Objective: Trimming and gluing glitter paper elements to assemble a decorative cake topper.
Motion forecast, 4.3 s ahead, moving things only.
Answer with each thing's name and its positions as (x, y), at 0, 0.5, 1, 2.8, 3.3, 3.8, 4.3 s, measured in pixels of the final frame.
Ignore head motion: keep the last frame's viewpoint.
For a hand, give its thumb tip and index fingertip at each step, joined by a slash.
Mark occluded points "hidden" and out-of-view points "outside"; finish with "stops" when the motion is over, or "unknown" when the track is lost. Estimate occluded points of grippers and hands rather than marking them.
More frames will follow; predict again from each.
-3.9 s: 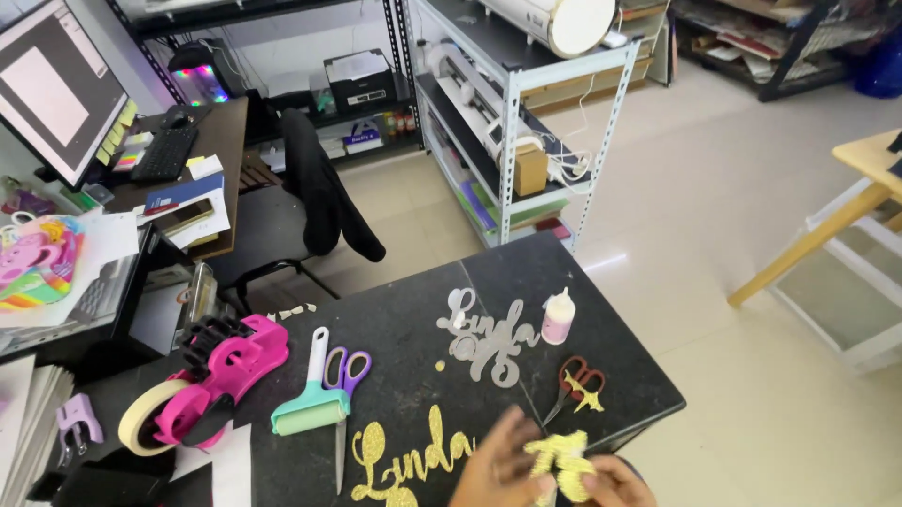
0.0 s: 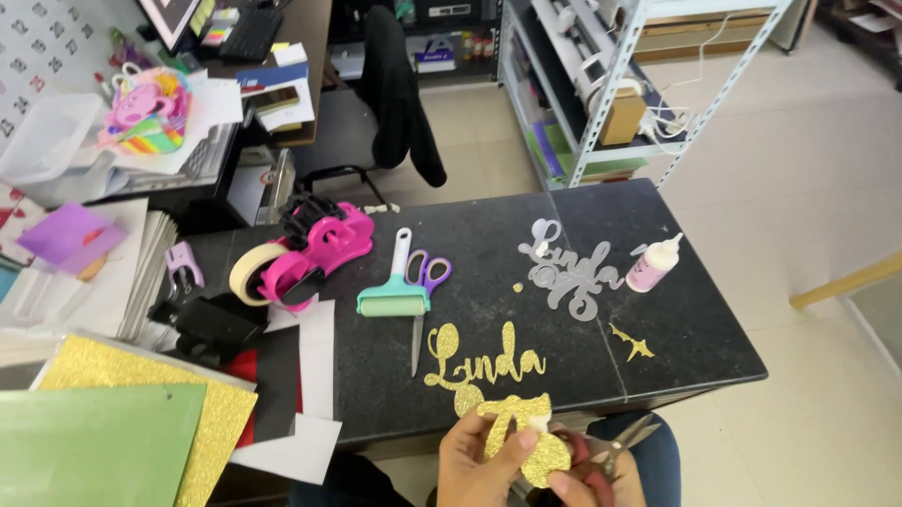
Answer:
gold glitter number 75 cutout: (524, 438) (523, 466) (520, 459) hidden (570, 430) (562, 431) (547, 448)
red-handled scissors: (606, 458) (623, 459) (615, 448) (632, 342) stops
left hand: (534, 431)/(502, 437) (548, 471)/(528, 428) (541, 470)/(545, 435) unknown
right hand: (548, 480)/(545, 429) (577, 471)/(563, 434) (511, 452)/(537, 467) (628, 384)/(611, 370) (596, 447)/(584, 436) (585, 442)/(581, 439) (575, 455)/(573, 444)

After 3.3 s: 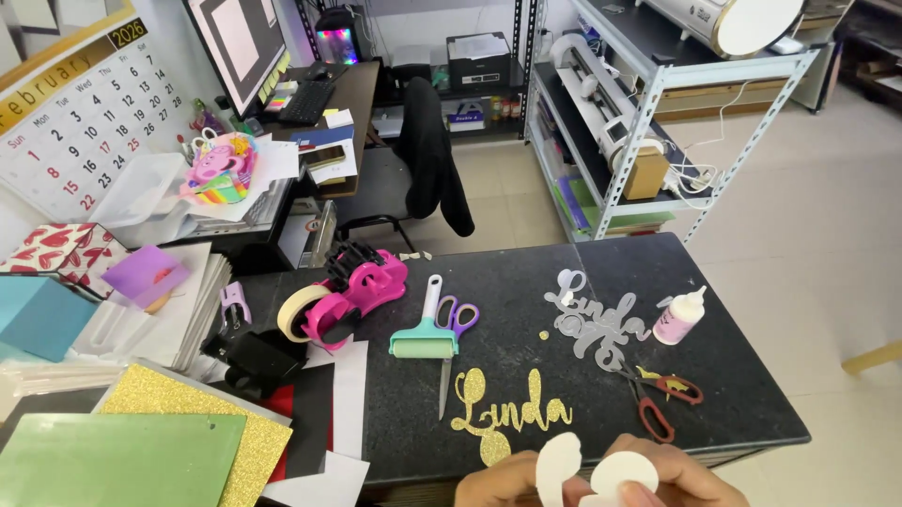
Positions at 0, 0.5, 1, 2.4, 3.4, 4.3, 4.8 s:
gold glitter number 75 cutout: (592, 476) (586, 479) (570, 494) outside (555, 506) (559, 491) (567, 486)
small teardrop glitter paper scrap: hidden hidden hidden hidden hidden (588, 486) (597, 470)
left hand: outside/(582, 481) (605, 498)/(594, 502) (589, 494)/(580, 504) outside (581, 481)/(581, 494) (579, 479)/(580, 465) (581, 494)/(575, 450)
right hand: (618, 495)/(607, 485) (608, 492)/(605, 491) (599, 504)/(597, 494) (607, 502)/outside (580, 499)/(593, 482) (593, 495)/(593, 496) (604, 482)/(600, 492)

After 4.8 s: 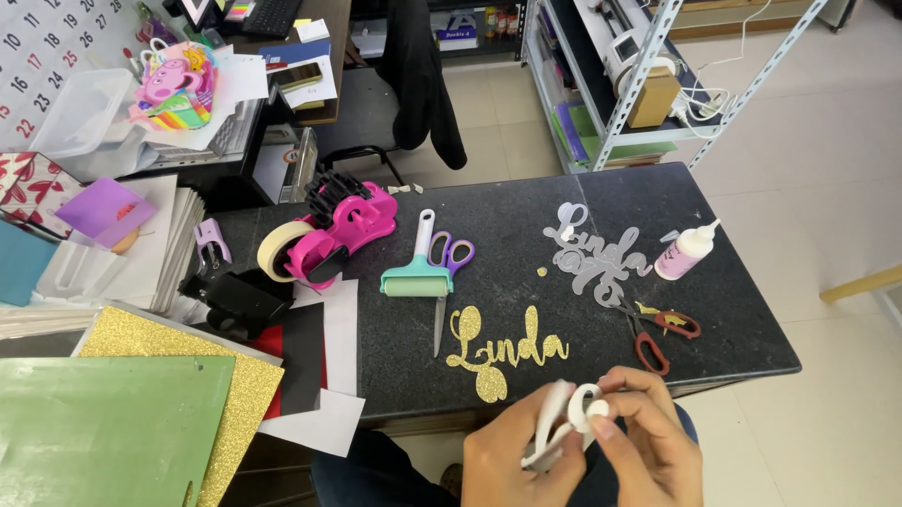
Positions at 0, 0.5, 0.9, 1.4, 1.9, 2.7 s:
gold glitter number 75 cutout: (562, 422) (576, 427) (554, 415) (543, 421) (579, 443) (571, 433)
small teardrop glitter paper scrap: (598, 410) (611, 408) (599, 439) (753, 305) (731, 295) (731, 295)
left hand: (577, 431)/(573, 388) (592, 431)/(593, 416) (557, 403)/(561, 408) (547, 416)/(554, 402) (596, 475)/(616, 471) (591, 454)/(584, 430)
right hand: (600, 418)/(595, 426) (608, 419)/(605, 433) (596, 442)/(586, 438) (754, 317)/(750, 316) (661, 458)/(619, 458) (614, 463)/(601, 460)

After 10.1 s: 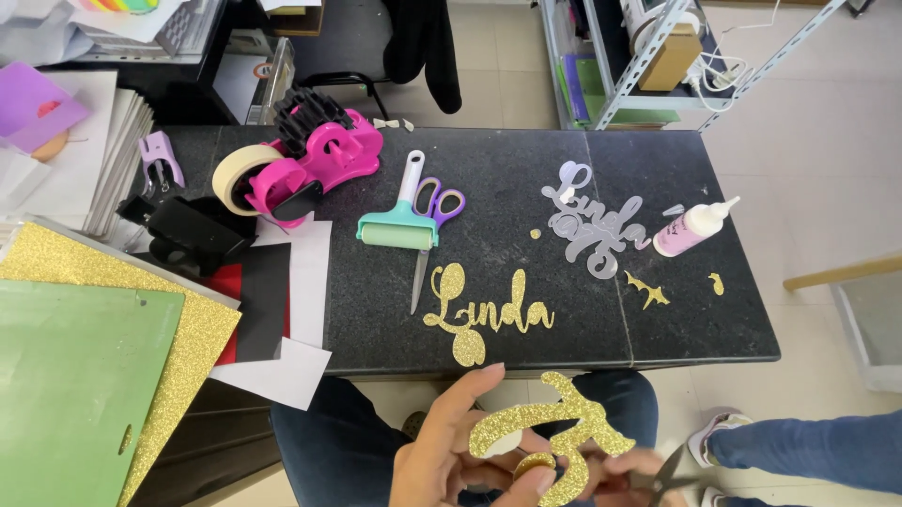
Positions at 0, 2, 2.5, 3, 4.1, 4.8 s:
gold glitter number 75 cutout: (557, 434) (580, 495) (588, 498) (590, 498) (577, 497) (513, 466)
red-handled scissors: (662, 482) hidden hidden (592, 487) (587, 486) (641, 454)
left hand: (553, 468)/(502, 365) (587, 498)/(555, 480) (586, 504)/(554, 483) (586, 498)/(549, 479) (577, 489)/(545, 480) (530, 486)/(518, 409)

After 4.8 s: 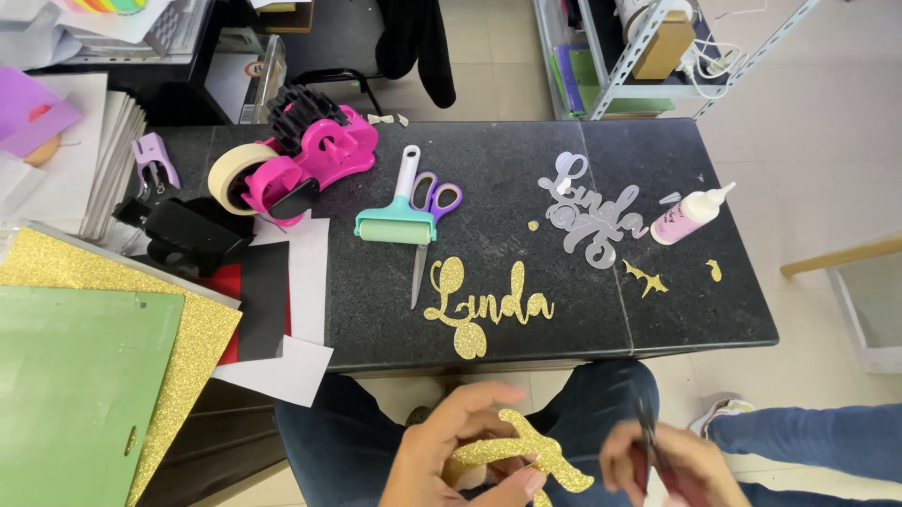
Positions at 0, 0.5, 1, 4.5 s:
gold glitter number 75 cutout: (524, 452) (530, 469) (535, 474) (605, 467)
left hand: (542, 471)/(528, 397) (549, 505)/(544, 392) outside/(556, 390) (568, 465)/(547, 461)
right hand: (644, 456)/(608, 451) outside outside unknown

